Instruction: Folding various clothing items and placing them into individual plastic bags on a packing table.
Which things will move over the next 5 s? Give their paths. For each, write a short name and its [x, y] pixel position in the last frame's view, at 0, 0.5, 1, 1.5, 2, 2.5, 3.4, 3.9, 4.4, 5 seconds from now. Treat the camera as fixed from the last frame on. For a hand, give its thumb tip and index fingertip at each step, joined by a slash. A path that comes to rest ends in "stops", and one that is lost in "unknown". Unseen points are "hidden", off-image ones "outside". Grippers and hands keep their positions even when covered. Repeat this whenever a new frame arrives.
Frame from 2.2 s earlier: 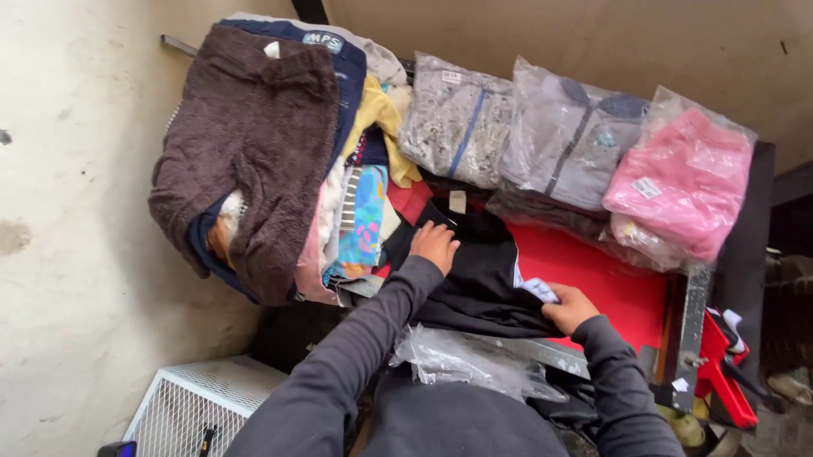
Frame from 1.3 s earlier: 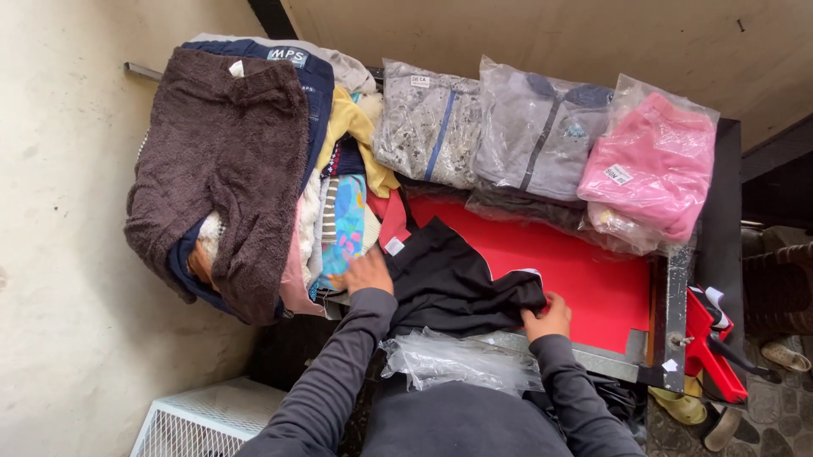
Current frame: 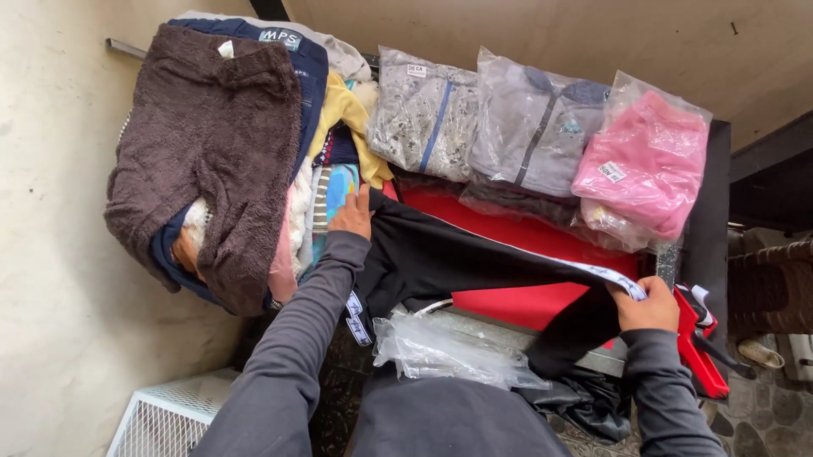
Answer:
black leggings with white patterned side stripes: [483, 264] [483, 275] [486, 286] [491, 273] [487, 271] [490, 265] [493, 285] [490, 278] [481, 271] [470, 260]
left hand: [374, 210]/[365, 185] [376, 226]/[375, 224] [400, 243]/[381, 205] [399, 233]/[400, 219] [373, 208]/[369, 207] [420, 285]/[415, 245] [414, 260]/[401, 224] [418, 255]/[395, 220] [416, 272]/[400, 240] [372, 301]/[337, 285]
right hand: [610, 283]/[634, 300] [595, 293]/[618, 314] [631, 319]/[637, 313] [590, 311]/[613, 312] [614, 306]/[606, 308] [601, 292]/[621, 266] [576, 310]/[594, 307] [537, 311]/[576, 270] [530, 300]/[560, 271] [462, 313]/[464, 309]

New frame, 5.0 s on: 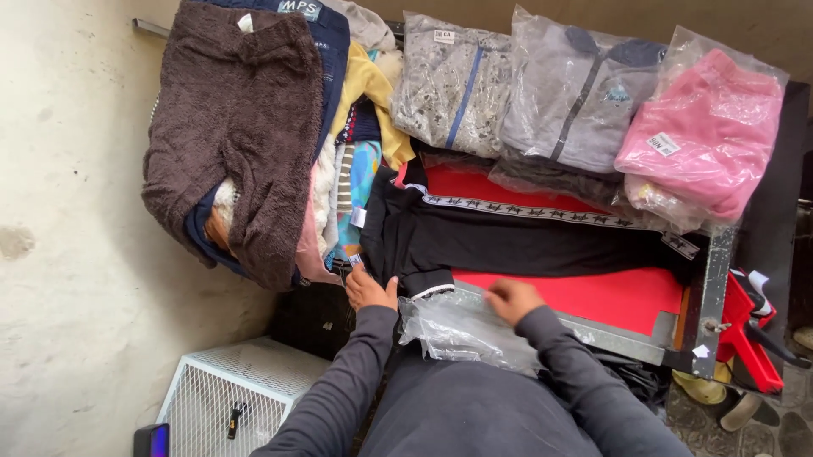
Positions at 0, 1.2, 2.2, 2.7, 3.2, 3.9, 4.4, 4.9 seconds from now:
black leggings with white patterned side stripes: [495, 241] [483, 242] [490, 241] [493, 246] [525, 236] [514, 249] [507, 246] [505, 270]
left hand: [394, 281]/[360, 264] [412, 234]/[396, 225] [472, 215]/[460, 193] [420, 167]/[408, 164] [450, 192]/[488, 225] [469, 214]/[477, 212] [380, 182]/[372, 172] [379, 286]/[368, 255]
right hand: [485, 295]/[488, 291] [475, 277]/[490, 281] [478, 252]/[478, 239] [517, 281]/[526, 268] [581, 238]/[567, 235] [524, 314]/[534, 283] [625, 278]/[621, 258] [578, 378]/[583, 344]

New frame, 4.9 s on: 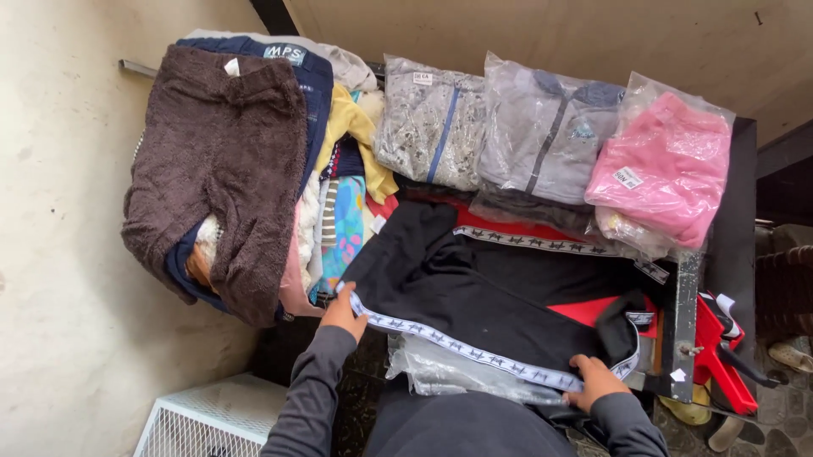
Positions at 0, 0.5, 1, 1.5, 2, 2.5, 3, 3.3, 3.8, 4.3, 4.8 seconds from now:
black leggings with white patterned side stripes: [489, 294] [494, 296] [503, 298] [491, 296] [480, 279] [478, 278] [476, 276] [475, 269] [486, 256] [489, 256] [493, 258]
left hand: [365, 315]/[353, 284] [416, 205]/[410, 196] [426, 253]/[426, 217] [389, 208]/[382, 199] [414, 243]/[399, 208] [350, 299]/[359, 284] [344, 276]/[363, 266] [339, 244]/[346, 230] [358, 179]/[328, 168] [356, 196]/[348, 188] [359, 190]/[347, 183]
right hand: [566, 400]/[569, 365] [567, 287]/[576, 270] [566, 297]/[582, 274] [562, 295]/[578, 273] [588, 286]/[609, 270] [597, 365]/[586, 338] [591, 384]/[588, 353] [609, 339]/[612, 332] [618, 278]/[626, 283] [569, 300]/[589, 273] [569, 302]/[589, 275]

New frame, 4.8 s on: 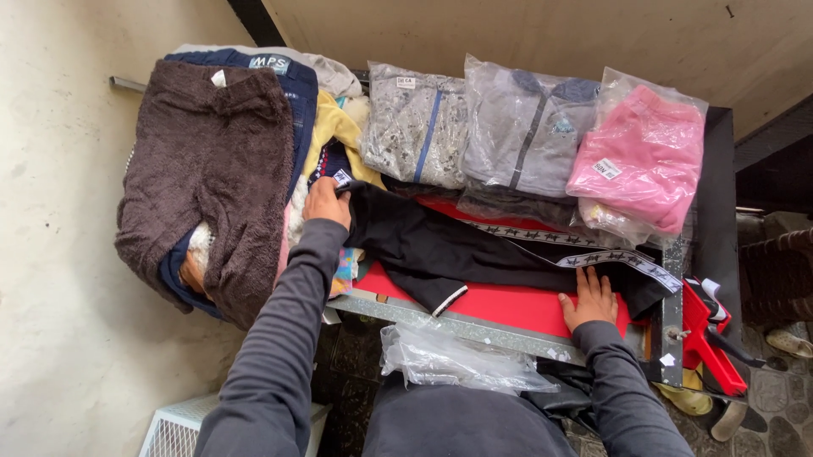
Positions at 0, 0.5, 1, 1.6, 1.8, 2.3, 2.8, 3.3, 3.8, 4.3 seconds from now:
black leggings with white patterned side stripes: [483, 254] [465, 257] [432, 274] [429, 272] [426, 272] [490, 279] [495, 272] [470, 268] [478, 270] [511, 270]
left hand: [349, 193]/[336, 186] [326, 196]/[316, 190] [287, 186]/[253, 169] [253, 188]/[241, 179] [271, 193]/[249, 190] [314, 199]/[303, 205] [368, 243]/[354, 224] [379, 243]/[368, 220] [401, 249]/[383, 228] [489, 312]/[480, 276]
right hand: [561, 294]/[578, 267] [566, 304]/[567, 295] [601, 303]/[619, 279] [604, 289]/[642, 276] [592, 300]/[630, 305] [676, 286]/[710, 295] [640, 277]/[663, 265] [449, 279]/[463, 255] [449, 306]/[464, 267] [536, 292]/[549, 290]

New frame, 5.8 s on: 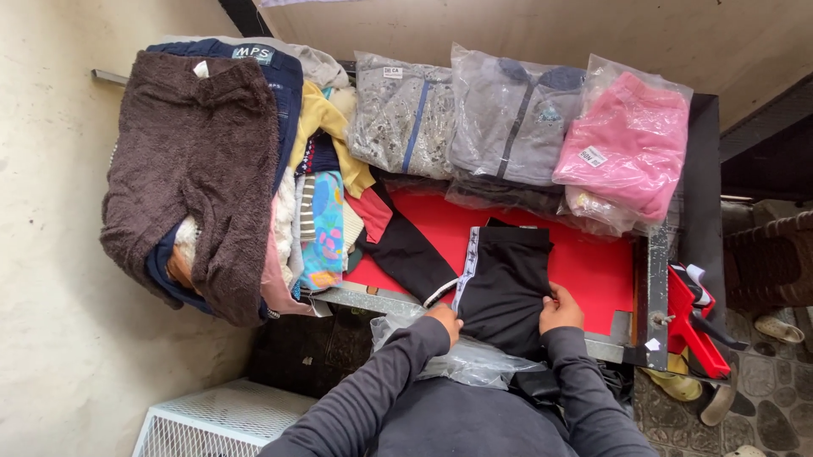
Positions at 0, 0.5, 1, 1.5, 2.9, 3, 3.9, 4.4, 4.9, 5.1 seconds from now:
black leggings with white patterned side stripes: [504, 289] [513, 282] [493, 270] [487, 275] [562, 276] [559, 286] stops
left hand: [462, 322]/[454, 319] [471, 337]/[459, 305] [455, 314]/[455, 293] [472, 247]/[450, 233] [432, 323]/[428, 320] [430, 318]/[431, 305] [444, 327]/[438, 321] [429, 306]/[428, 306] [442, 346]/[437, 320] [440, 338]/[431, 306]
right hand: [547, 298]/[550, 285] [522, 320]/[533, 289] [530, 311]/[536, 279] [516, 250]/[525, 237] [527, 300]/[545, 270] [489, 304]/[497, 278] [460, 332]/[461, 324] [457, 323]/[458, 285] [470, 282]/[469, 295] [472, 296]/[467, 305]

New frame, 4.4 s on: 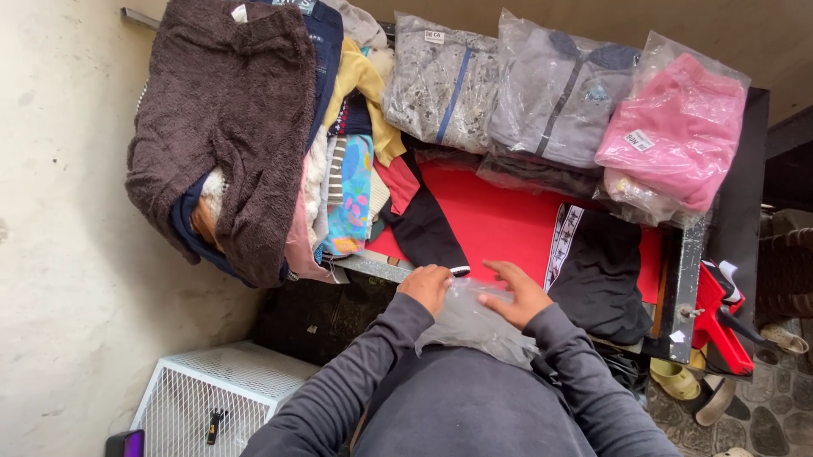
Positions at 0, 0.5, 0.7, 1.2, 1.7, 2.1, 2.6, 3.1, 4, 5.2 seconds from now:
black leggings with white patterned side stripes: [597, 273] [597, 273] [597, 273] [597, 273] [597, 273] [597, 273] [597, 273] [597, 273] [611, 264] [603, 250]
clear plastic bag with white label: [470, 317] [473, 314] [477, 317] [521, 302] [594, 277] [621, 283] [491, 287] [472, 262] [495, 257] [487, 254]
left hand: [450, 282]/[448, 281] [457, 322]/[454, 297] [460, 313]/[455, 280] [441, 335]/[445, 321] [467, 299]/[464, 277] [498, 270]/[502, 259] [433, 193]/[446, 189] [477, 276]/[474, 269] [465, 279]/[464, 268] [468, 270]/[467, 282]
right hand: [480, 299]/[483, 263] [496, 261]/[493, 274] [495, 275]/[489, 283] [586, 259]/[561, 270] [683, 256]/[671, 236] [711, 259]/[705, 263] [548, 392]/[557, 375] [499, 271]/[511, 245] [588, 285]/[619, 266] [552, 264]/[587, 247]

